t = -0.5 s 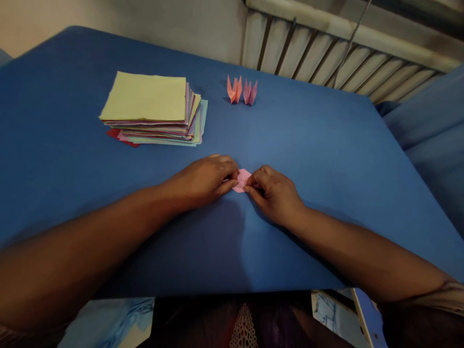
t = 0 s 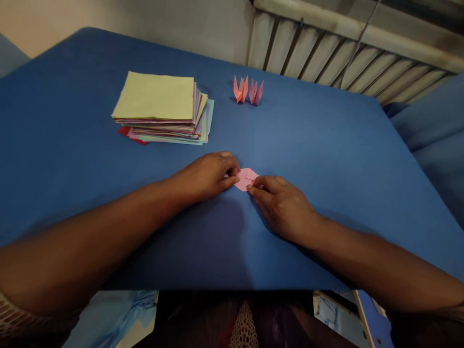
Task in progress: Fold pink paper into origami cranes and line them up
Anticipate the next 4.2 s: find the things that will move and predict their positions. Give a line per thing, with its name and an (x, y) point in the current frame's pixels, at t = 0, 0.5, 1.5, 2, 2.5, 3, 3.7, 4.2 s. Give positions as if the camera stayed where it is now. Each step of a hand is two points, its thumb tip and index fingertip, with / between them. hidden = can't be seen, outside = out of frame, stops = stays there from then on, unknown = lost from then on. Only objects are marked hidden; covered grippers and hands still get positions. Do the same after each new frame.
left hand: (238, 180)/(238, 179) (244, 177)/(241, 181) (243, 174)/(243, 175) (240, 170)/(239, 170) (239, 185)/(241, 187) (245, 183)/(242, 183) (242, 172)/(242, 175) (244, 175)/(242, 179)
right hand: (256, 198)/(245, 191) (252, 194)/(245, 191) (252, 196)/(244, 190) (252, 197)/(246, 190) (248, 189)/(246, 187) (249, 183)/(248, 184) (254, 177)/(249, 177) (251, 179)/(246, 175)

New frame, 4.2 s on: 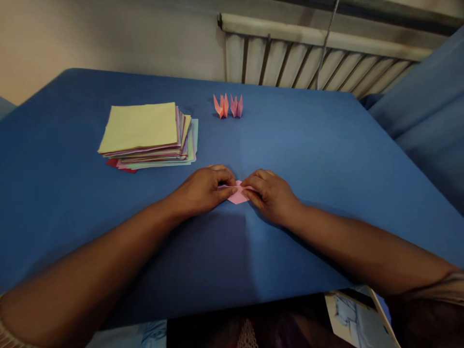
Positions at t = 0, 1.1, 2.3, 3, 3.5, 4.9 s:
pink folded origami paper: (239, 192) (245, 192) (243, 192) (247, 185) (244, 176) (249, 185)
left hand: (237, 187)/(236, 191) (236, 190)/(240, 191) (238, 189)/(240, 179) (247, 187)/(244, 188) (239, 183)/(239, 181) (239, 190)/(244, 190)
right hand: (244, 190)/(240, 187) (260, 190)/(260, 188) (252, 192)/(251, 182) (255, 186)/(256, 183) (259, 187)/(267, 172) (269, 181)/(264, 182)

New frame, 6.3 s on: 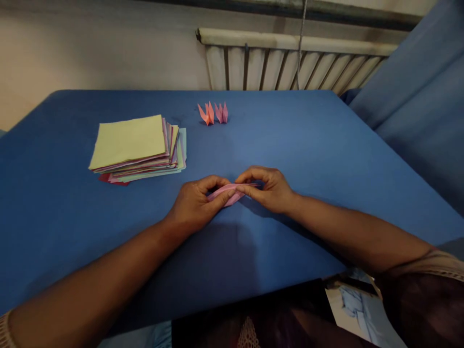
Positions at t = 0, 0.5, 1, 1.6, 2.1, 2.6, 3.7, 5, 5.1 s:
left hand: (235, 192)/(232, 191) (229, 196)/(227, 196) (223, 193)/(222, 197) (225, 194)/(223, 196) (226, 194)/(222, 197) (226, 193)/(221, 195) (224, 183)/(221, 178) (226, 196)/(227, 194) (226, 195)/(226, 193)
right hand: (237, 187)/(237, 184) (237, 191)/(238, 193) (236, 190)/(237, 191) (237, 189)/(240, 192) (239, 205)/(230, 201) (239, 204)/(229, 198) (237, 204)/(225, 197) (234, 202)/(225, 195) (231, 198)/(227, 193)

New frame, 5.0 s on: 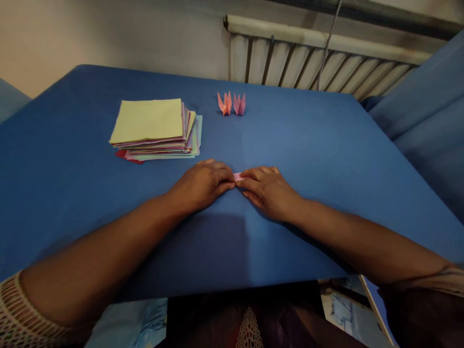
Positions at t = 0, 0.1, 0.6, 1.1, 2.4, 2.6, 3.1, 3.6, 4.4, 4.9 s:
pink folded origami paper: (238, 178) (238, 178) (236, 179) (236, 179) (239, 180) (239, 178) (240, 167) (240, 173) (241, 170) (239, 168)
left hand: (236, 185)/(236, 184) (236, 185)/(236, 183) (234, 181)/(233, 184) (234, 176)/(235, 179) (238, 178)/(236, 175) (240, 177)/(236, 178) (239, 165)/(238, 167) (241, 168)/(233, 172) (237, 168)/(237, 164) (237, 173)/(237, 162)
right hand: (243, 192)/(235, 184) (241, 188)/(236, 183) (240, 180)/(239, 183) (240, 176)/(241, 177) (238, 178)/(236, 170) (238, 175)/(238, 163) (237, 168)/(244, 177) (239, 167)/(247, 175) (245, 163)/(246, 157) (245, 165)/(241, 164)

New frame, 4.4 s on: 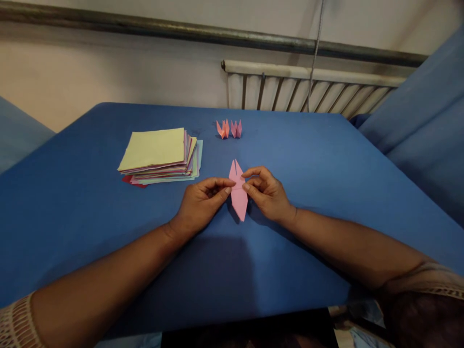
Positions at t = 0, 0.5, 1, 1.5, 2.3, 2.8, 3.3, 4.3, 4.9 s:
pink folded origami paper: (239, 190) (236, 189) (234, 191) (235, 193) (235, 205) (237, 193) (239, 187) (235, 188) (232, 184)
left hand: (235, 189)/(234, 185) (234, 194)/(234, 183) (235, 190)/(231, 187) (235, 189)/(224, 182) (234, 187)/(228, 195) (235, 189)/(224, 189) (240, 192)/(237, 184) (238, 191)/(228, 188) (236, 189)/(231, 183)
right hand: (242, 185)/(243, 178) (242, 186)/(238, 184) (238, 194)/(238, 185) (235, 190)/(240, 179) (233, 203)/(242, 205) (238, 188)/(245, 193) (241, 183)/(245, 187) (235, 191)/(242, 187) (236, 194)/(240, 191)

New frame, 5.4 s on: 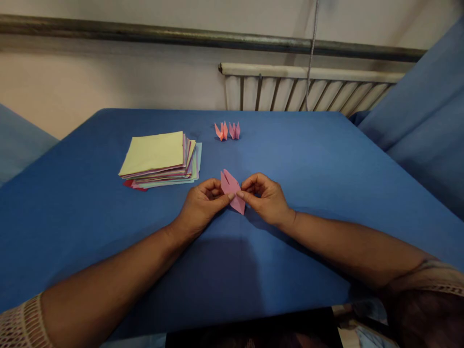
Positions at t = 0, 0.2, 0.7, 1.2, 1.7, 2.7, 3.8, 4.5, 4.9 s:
pink folded origami paper: (233, 191) (234, 191) (237, 192) (233, 180) (234, 182) (237, 191) (237, 185) stops
left hand: (239, 196)/(230, 191) (238, 194)/(229, 188) (233, 200)/(237, 191) (235, 194)/(234, 191) (237, 194)/(226, 182) (239, 193)/(233, 200) (240, 194)/(233, 192) stops
right hand: (236, 192)/(243, 190) (239, 194)/(245, 185) (243, 189)/(242, 189) (237, 194)/(238, 191) (236, 193)/(244, 191) (239, 191)/(247, 201) (239, 196)/(237, 194) (235, 201)/(236, 194) (236, 196)/(238, 191)

